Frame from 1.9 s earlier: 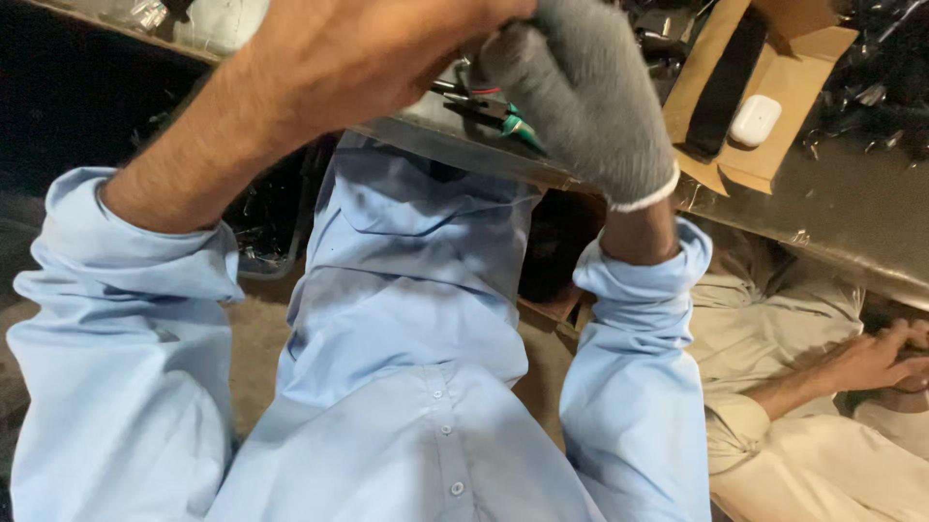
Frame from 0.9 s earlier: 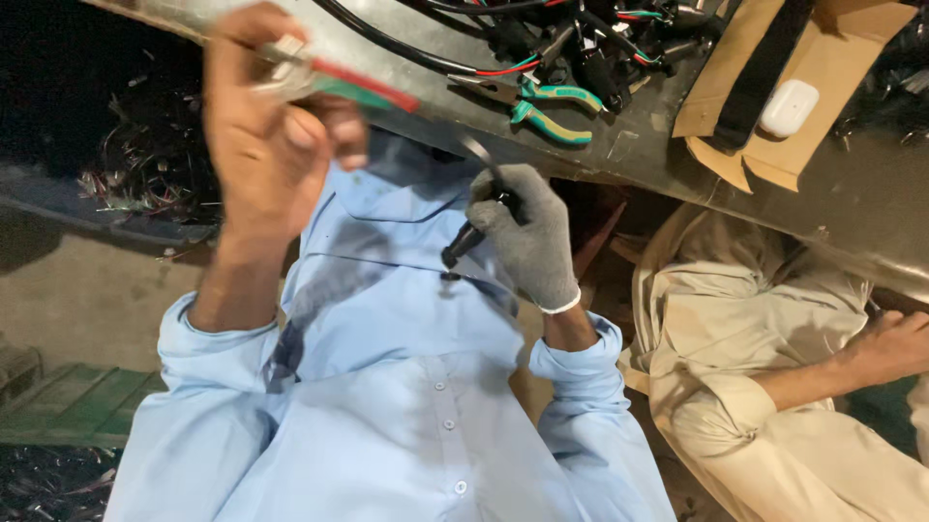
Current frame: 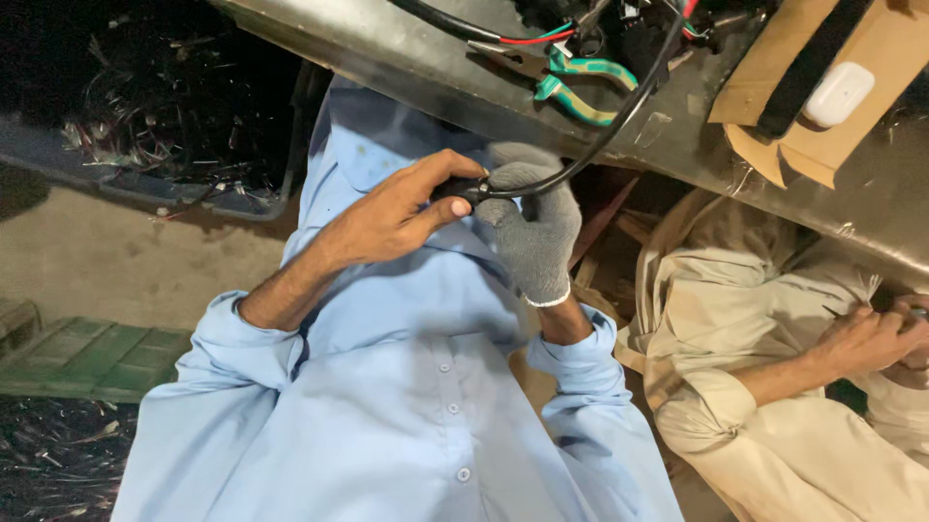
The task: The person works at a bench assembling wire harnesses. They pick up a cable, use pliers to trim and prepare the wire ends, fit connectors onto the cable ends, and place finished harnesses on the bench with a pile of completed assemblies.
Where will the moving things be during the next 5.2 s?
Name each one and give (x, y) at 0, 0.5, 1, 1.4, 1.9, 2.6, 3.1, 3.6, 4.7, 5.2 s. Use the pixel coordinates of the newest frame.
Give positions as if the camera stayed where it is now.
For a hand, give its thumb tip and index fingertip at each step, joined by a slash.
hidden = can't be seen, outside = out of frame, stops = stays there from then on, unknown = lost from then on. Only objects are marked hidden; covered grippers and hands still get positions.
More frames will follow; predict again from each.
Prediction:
green and yellow needle-nose pliers: (557, 75) (557, 75) (557, 75) (553, 89) (480, 159) (485, 176) (473, 146) (494, 141) outside outside
black wire harness with key switch: (610, 133) (609, 155) (589, 130) (548, 77) (563, 105) (545, 67) (547, 51) (562, 41) hidden hidden
left hand: (464, 203)/(473, 176) (482, 204)/(494, 186) (484, 178)/(495, 156) (449, 125)/(454, 92) (460, 184)/(449, 146) (461, 151)/(443, 101) (456, 125)/(439, 82) (463, 121)/(456, 92) unknown
right hand: (481, 198)/(497, 176) (488, 207)/(504, 190) (491, 175)/(499, 160) (551, 115)/(571, 72) (457, 175)/(473, 134) (462, 180)/(480, 165) (450, 151)/(470, 136) (462, 142)/(482, 119) (593, 4)/outside outside

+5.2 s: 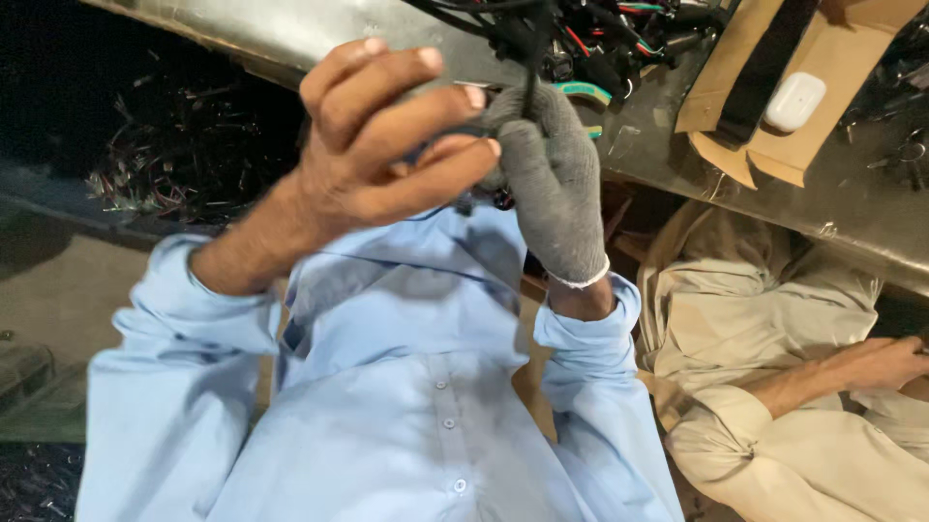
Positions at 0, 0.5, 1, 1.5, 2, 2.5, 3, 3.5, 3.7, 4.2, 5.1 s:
green and yellow needle-nose pliers: (578, 96) (578, 96) (578, 96) (578, 96) (578, 96) (578, 96) (578, 96) (578, 96) (522, 97) (495, 199) (460, 211)
black wire harness with key switch: (533, 73) (577, 128) (460, 206) (435, 130) (561, 175) (551, 185) (525, 164) (544, 140) (531, 68) (533, 145) (519, 145)
left hand: (489, 158)/(492, 134) (479, 206)/(491, 179) (389, 168)/(361, 154) (269, 124)/(272, 47) (417, 186)/(425, 190) (433, 220)/(443, 196) (438, 215)/(443, 185) (445, 185)/(443, 142) (419, 146)/(398, 96) (437, 230)/(422, 192) (430, 218)/(421, 184)
right hand: (518, 117)/(503, 106) (554, 175)/(523, 185) (475, 226)/(474, 207) (474, 202)/(466, 179) (461, 204)/(458, 185) (437, 223)/(451, 198) (445, 210)/(460, 188) (464, 180)/(474, 172) (511, 127)/(530, 120) (469, 179)/(462, 177) (441, 219)/(451, 196)

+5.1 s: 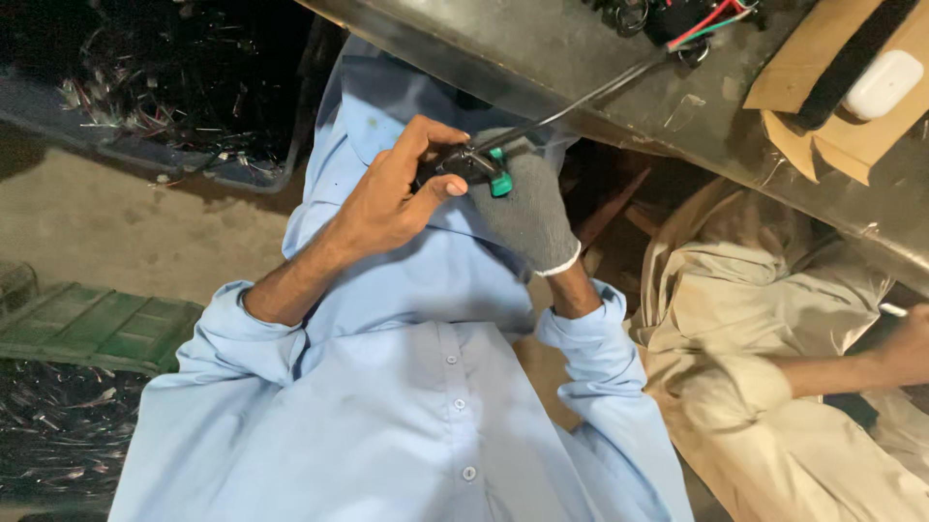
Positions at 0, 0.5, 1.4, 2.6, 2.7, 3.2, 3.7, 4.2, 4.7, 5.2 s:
green and yellow needle-nose pliers: (496, 175) (482, 188) (484, 164) (592, 17) stops
black wire harness with key switch: (573, 106) (549, 97) (560, 85) hidden hidden hidden hidden hidden hidden hidden
black wire harness with key switch: hidden hidden hidden outside outside (484, 157) (446, 75) (610, 86) (648, 149) (652, 191)
left hand: (462, 179)/(454, 138) (455, 167)/(447, 127) (456, 157)/(453, 129) outside (586, 129)/(586, 88) (431, 99)/(376, 70) outside (459, 164)/(459, 129) (470, 160)/(475, 139) (477, 167)/(488, 138)
right hand: (469, 179)/(483, 154) (457, 195)/(475, 176) (460, 165)/(480, 148) (673, 77)/(748, 45) (654, 134)/(716, 103) (498, 181)/(505, 175) (498, 147)/(488, 130) (515, 142)/(510, 134) (497, 162)/(503, 138) (478, 181)/(508, 159)

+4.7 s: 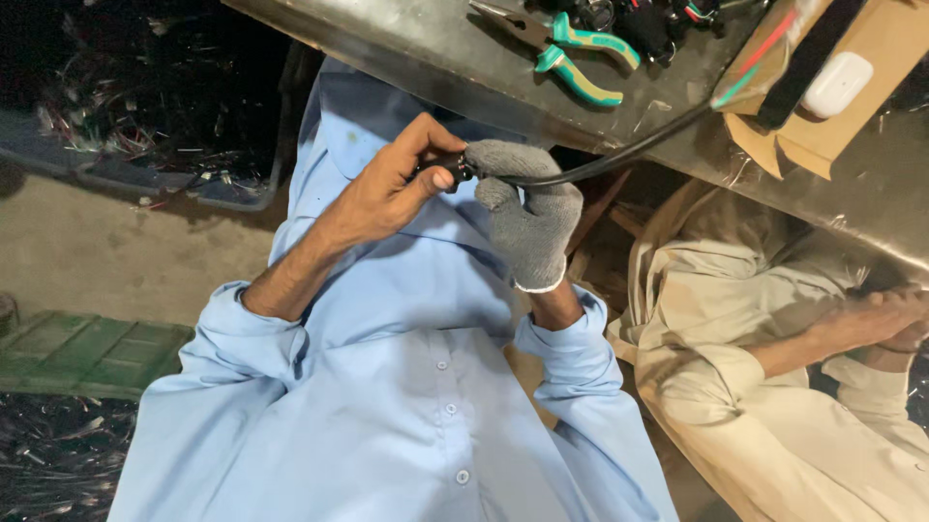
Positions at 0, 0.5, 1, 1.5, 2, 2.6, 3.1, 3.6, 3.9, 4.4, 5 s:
green and yellow needle-nose pliers: (557, 45) (557, 45) (557, 45) (539, 129) (467, 174) (476, 179) (460, 183) (455, 181) (454, 180) (446, 162) (464, 175)
black wire harness with key switch: (617, 158) (624, 197) (587, 126) (541, 83) (542, 121) (530, 115) (523, 92) (522, 90) (517, 92) (524, 91) (525, 95)
left hand: (453, 177)/(457, 157) (460, 184)/(469, 156) (465, 181)/(480, 155) (440, 156)/(435, 113) (443, 213)/(430, 170) (440, 192)/(422, 143) (438, 170)/(418, 122) (433, 167)/(416, 119) (432, 161)/(417, 116) (433, 150)/(412, 102) (452, 167)/(430, 123)
right hand: (479, 178)/(482, 155) (462, 196)/(489, 174) (473, 175)/(489, 161) (519, 123)/(552, 97) (450, 183)/(461, 140) (449, 187)/(461, 161) (435, 196)/(456, 179) (431, 189)/(447, 167) (427, 185)/(441, 170) (418, 164)/(436, 157) (439, 184)/(456, 165)

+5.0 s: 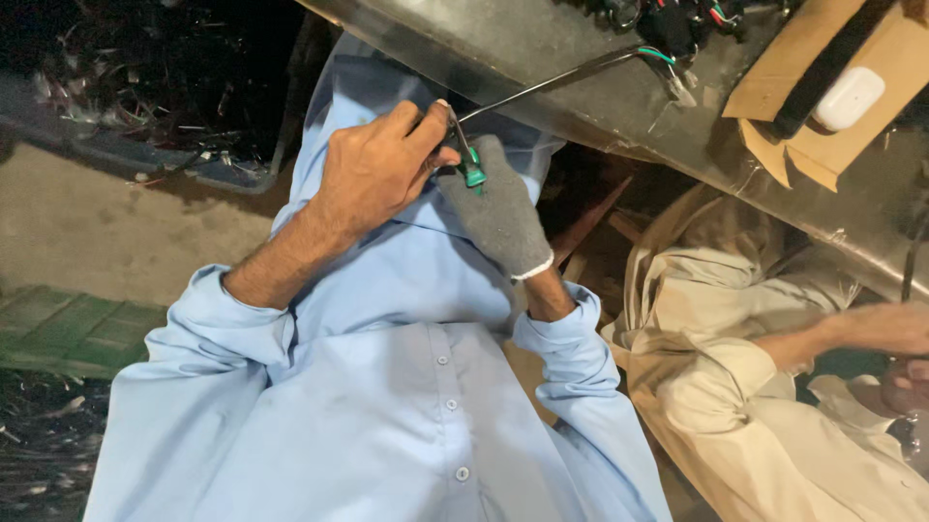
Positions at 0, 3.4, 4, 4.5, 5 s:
green and yellow needle-nose pliers: (472, 165) (556, 29) (560, 32) (562, 49) (562, 49)
black wire harness with key switch: hidden hidden hidden outside (488, 182)
right hand: (445, 174)/(464, 156) (506, 19)/outside (519, 29)/(585, 9) (640, 141)/(686, 111) (519, 197)/(519, 176)

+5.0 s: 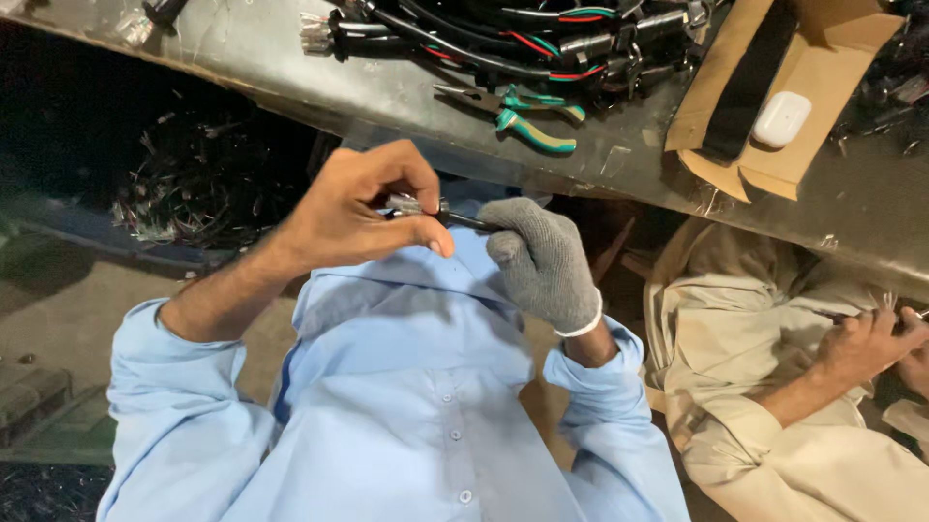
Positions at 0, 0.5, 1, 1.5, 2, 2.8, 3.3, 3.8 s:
green and yellow needle-nose pliers: (511, 110) (511, 110) (511, 110) (511, 110) (511, 110) (472, 238) (468, 231) (470, 245)
black wire harness with key switch: (467, 222) (422, 203) (595, 192) (580, 193) (568, 183) (554, 170) (555, 187) (530, 162)
left hand: (434, 223)/(406, 187) (358, 156)/(320, 128) (454, 231)/(458, 211) (464, 241)/(479, 226) (469, 246)/(477, 223) (451, 248)/(443, 215) (445, 256)/(442, 229) (443, 240)/(427, 205)
right hand: (498, 232)/(497, 216) (475, 236)/(467, 216) (488, 222)/(486, 206) (473, 245)/(483, 230) (483, 239)/(486, 227) (453, 244)/(459, 228) (458, 242)/(462, 212) (455, 254)/(470, 236)

